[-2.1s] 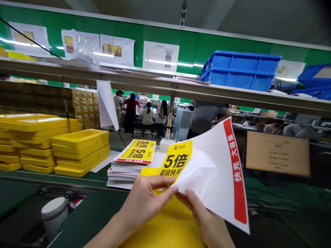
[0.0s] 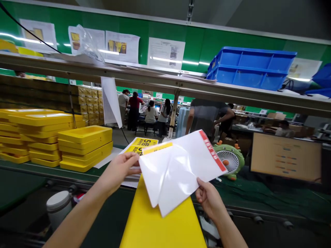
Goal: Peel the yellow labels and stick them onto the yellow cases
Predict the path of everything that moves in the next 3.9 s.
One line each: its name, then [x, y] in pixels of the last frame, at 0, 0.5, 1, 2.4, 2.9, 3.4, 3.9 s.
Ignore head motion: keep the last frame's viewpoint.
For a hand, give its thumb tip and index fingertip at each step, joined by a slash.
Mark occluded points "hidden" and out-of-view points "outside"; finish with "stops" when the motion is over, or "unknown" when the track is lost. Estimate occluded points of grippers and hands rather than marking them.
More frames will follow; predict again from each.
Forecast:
yellow printed label: [155, 169] [72, 141] [187, 158] [177, 209] [169, 209] stops
white backing sheet with red strip: [186, 165] [177, 162] hidden hidden hidden hidden hidden
left hand: [142, 156]/[142, 160] [64, 141]/[61, 140] [179, 219]/[183, 208] [147, 207]/[140, 195] [144, 218]/[139, 210] [143, 216]/[138, 210] [143, 215]/[139, 209]
right hand: [195, 177]/[196, 186] [185, 165]/[183, 168] [185, 170]/[179, 162] [192, 214]/[185, 206] [184, 224]/[177, 216] stops

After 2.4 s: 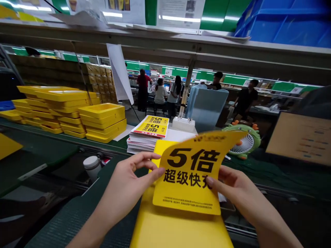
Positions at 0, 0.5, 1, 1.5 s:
yellow printed label: [191, 172] [183, 173] stops
left hand: [163, 168]/[156, 159] [160, 177]/[155, 171] stops
right hand: [206, 178]/[198, 171] [197, 184]/[190, 179] stops

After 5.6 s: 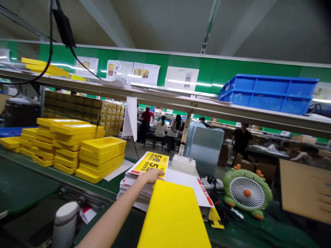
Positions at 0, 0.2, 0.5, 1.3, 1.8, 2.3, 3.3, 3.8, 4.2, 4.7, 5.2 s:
large yellow plastic case: [174, 217] [174, 217] [174, 217] [174, 217] [174, 217] [174, 217] outside outside stops
yellow printed label: [149, 167] [149, 167] [149, 167] [148, 165] [147, 165] [125, 145] outside outside outside outside outside
white backing sheet with red strip: [151, 164] [151, 164] [152, 164] [152, 163] [152, 164] [153, 167] [156, 171] stops
left hand: [164, 180]/[164, 176] [164, 180]/[163, 177] [164, 180]/[164, 175] [166, 171]/[164, 172] [166, 162]/[163, 164] [114, 129]/[115, 130] [157, 191]/[156, 182] unknown

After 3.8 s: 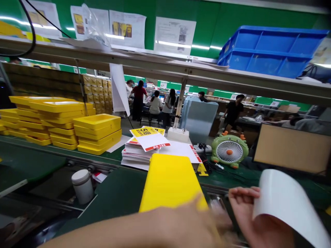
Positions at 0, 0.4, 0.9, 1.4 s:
yellow printed label: [290, 205] [235, 198] [182, 192] [182, 189]
left hand: outside/[244, 236] [182, 194]/[187, 176] [161, 196]/[166, 176] [167, 195]/[165, 178]

